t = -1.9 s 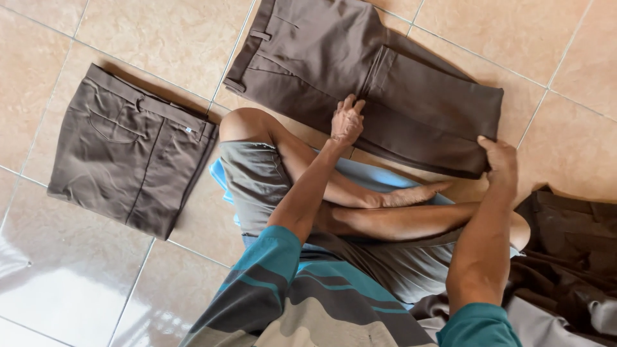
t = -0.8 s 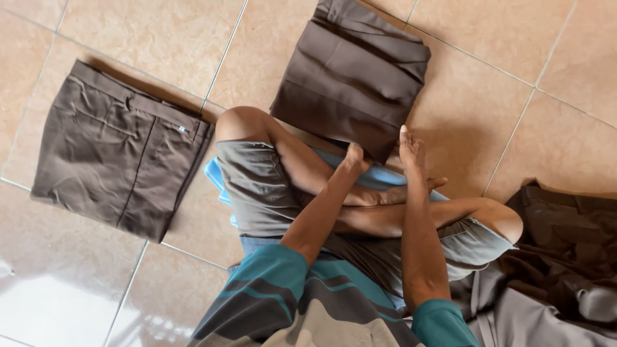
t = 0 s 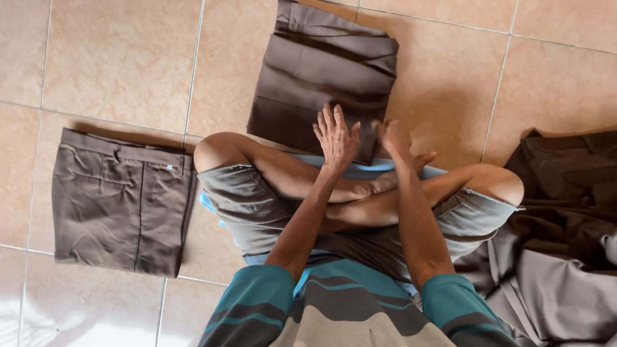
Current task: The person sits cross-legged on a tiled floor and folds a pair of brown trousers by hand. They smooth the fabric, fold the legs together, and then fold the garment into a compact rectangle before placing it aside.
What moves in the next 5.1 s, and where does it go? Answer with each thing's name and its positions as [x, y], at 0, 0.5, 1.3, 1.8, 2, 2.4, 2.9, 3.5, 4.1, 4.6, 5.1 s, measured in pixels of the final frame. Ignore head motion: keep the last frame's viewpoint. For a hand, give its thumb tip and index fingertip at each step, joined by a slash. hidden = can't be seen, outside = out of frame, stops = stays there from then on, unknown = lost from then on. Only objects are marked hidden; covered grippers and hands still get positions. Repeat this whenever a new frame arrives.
brown trousers: [324, 82] [324, 81] [325, 80] [323, 81] [322, 80] [330, 78] [327, 81] [297, 32] [327, 69] [338, 65] [340, 67]
left hand: [357, 124]/[338, 107] [363, 129]/[339, 105] [365, 127]/[340, 105] [366, 132]/[340, 108] [362, 135]/[340, 106] [284, 100]/[255, 91] [287, 92]/[278, 73] [342, 53]/[356, 35] [298, 119]/[282, 116] [333, 127]/[323, 133] [270, 79]/[249, 69]
right hand: [374, 122]/[385, 129] [386, 68]/[388, 60] [364, 46]/[370, 46] [380, 75]/[402, 53] [373, 104]/[391, 80] [351, 136]/[361, 112] [349, 134]/[361, 113] [444, 34]/[402, 25] [325, 118]/[341, 128] [365, 112]/[378, 117] [371, 121]/[379, 128]

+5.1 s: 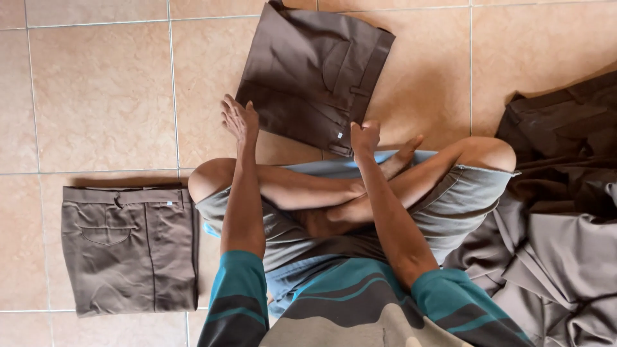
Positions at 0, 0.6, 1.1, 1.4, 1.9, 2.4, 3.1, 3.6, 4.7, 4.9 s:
brown trousers: [314, 79] [341, 78] [350, 82] [344, 80] [346, 79] [343, 82] [344, 84] [347, 85] [308, 78] [314, 81]
left hand: [250, 104]/[228, 98] [376, 149]/[372, 157] [278, 117]/[270, 110] [266, 110]/[266, 105] [281, 118]/[277, 113] [272, 120]/[260, 120] [270, 116]/[267, 116] [323, 138]/[314, 144] [310, 141]/[282, 116] [304, 143]/[282, 116]
right hand: [355, 124]/[364, 128] [374, 93]/[381, 86] [376, 139]/[396, 126] [350, 145]/[364, 120] [343, 148]/[356, 126] [343, 148]/[357, 126] [344, 148]/[358, 126] [344, 148]/[358, 126] [382, 92]/[389, 90] [382, 111]/[389, 112]

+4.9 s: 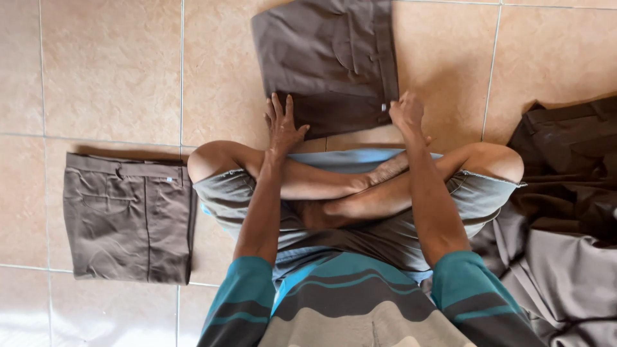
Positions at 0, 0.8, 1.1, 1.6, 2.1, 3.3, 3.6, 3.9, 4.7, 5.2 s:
brown trousers: [326, 66] [335, 77] [336, 83] [335, 83] [334, 85] [333, 82] [334, 79] [336, 81] [337, 84] [332, 80]
left hand: [309, 128]/[289, 98] [280, 107]/[262, 93] [294, 115]/[274, 96] [297, 118]/[278, 95] [298, 110]/[275, 85] [279, 107]/[266, 104] [286, 108]/[272, 90] [295, 112]/[291, 90] [286, 96]/[264, 96] [281, 89]/[266, 82]
right hand: [392, 104]/[399, 104] [381, 112]/[403, 104] [388, 111]/[400, 110] [386, 110]/[402, 87] [373, 103]/[394, 83] [384, 103]/[408, 98] [381, 101]/[401, 96] [384, 103]/[399, 100] [381, 93]/[402, 95] [378, 83]/[391, 78]

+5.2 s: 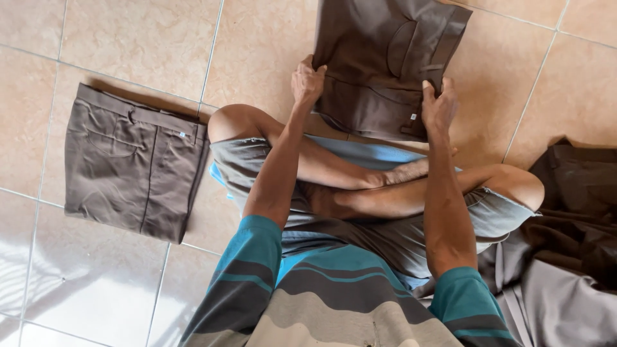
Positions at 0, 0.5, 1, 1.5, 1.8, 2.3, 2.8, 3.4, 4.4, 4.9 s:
brown trousers: [386, 67] [312, 44] [76, 143] [108, 178] [128, 176] [123, 173] [131, 152] stops
left hand: [324, 66]/[309, 55] [239, 60]/[235, 68] [7, 205]/[11, 209] [110, 231]/[109, 231] [140, 220]/[141, 225] [150, 218]/[131, 239] [212, 78]/[161, 69] outside outside [586, 286]/[602, 276]
right hand: [427, 82]/[440, 79] [370, 27]/[375, 17] [103, 66]/[94, 48] [130, 132]/[119, 110] [172, 136]/[148, 114] [168, 135]/[147, 114] [315, 48]/[323, 16] outside outside [518, 279]/[567, 313]

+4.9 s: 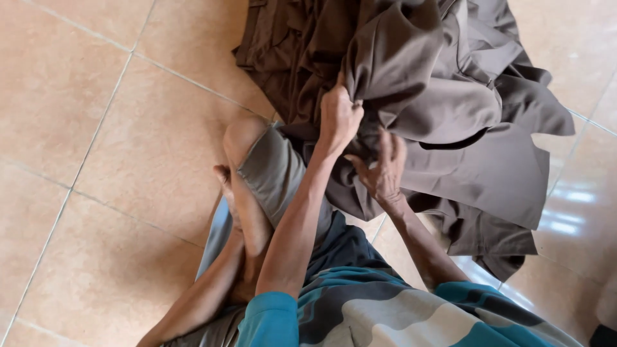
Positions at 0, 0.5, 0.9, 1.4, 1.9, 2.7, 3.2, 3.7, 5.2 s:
brown trousers: [434, 96] [237, 94] [146, 203] [140, 209] [113, 241] [95, 338] [165, 315] [193, 277] [137, 267]
left hand: [358, 101]/[350, 86] [124, 136]/[77, 128] [136, 258]/[122, 278] [224, 230]/[202, 222] [118, 319]/[94, 329] [44, 317]/[27, 326] [127, 304]/[93, 307] [170, 284]/[165, 279] [167, 278]/[156, 281]
right hand: [348, 154]/[380, 126] [248, 105]/[257, 97] [189, 220]/[177, 215] [197, 181]/[154, 150] [174, 208]/[142, 182] [178, 317]/[175, 315] [186, 281]/[172, 271] [177, 218]/[167, 205] [149, 185]/[158, 185]

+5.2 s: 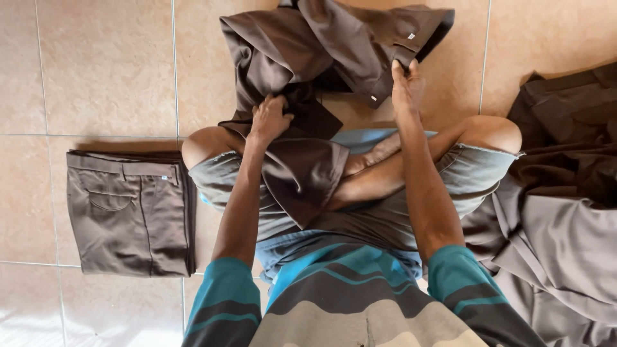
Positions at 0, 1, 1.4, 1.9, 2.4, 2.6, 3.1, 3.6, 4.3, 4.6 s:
brown trousers: [308, 87] [286, 124] [285, 118] [305, 82] [286, 73] [288, 73] [299, 80] [287, 84] [298, 92] [341, 89]
left hand: [293, 116]/[285, 107] [358, 136]/[367, 109] [313, 82]/[323, 64] [261, 15]/[257, 37] [189, 44]/[203, 58] [193, 36]/[206, 43] [201, 92]/[202, 90] [170, 96]/[165, 91] [209, 92]/[209, 90] [320, 94]/[319, 95]
right hand: [396, 61]/[398, 69] [365, 125]/[361, 118] [351, 127]/[353, 113] [316, 132]/[324, 109] [332, 143]/[336, 107] [352, 131]/[336, 116] [326, 130]/[334, 88] [370, 143]/[356, 123] [340, 129]/[357, 112] [352, 136]/[357, 125]

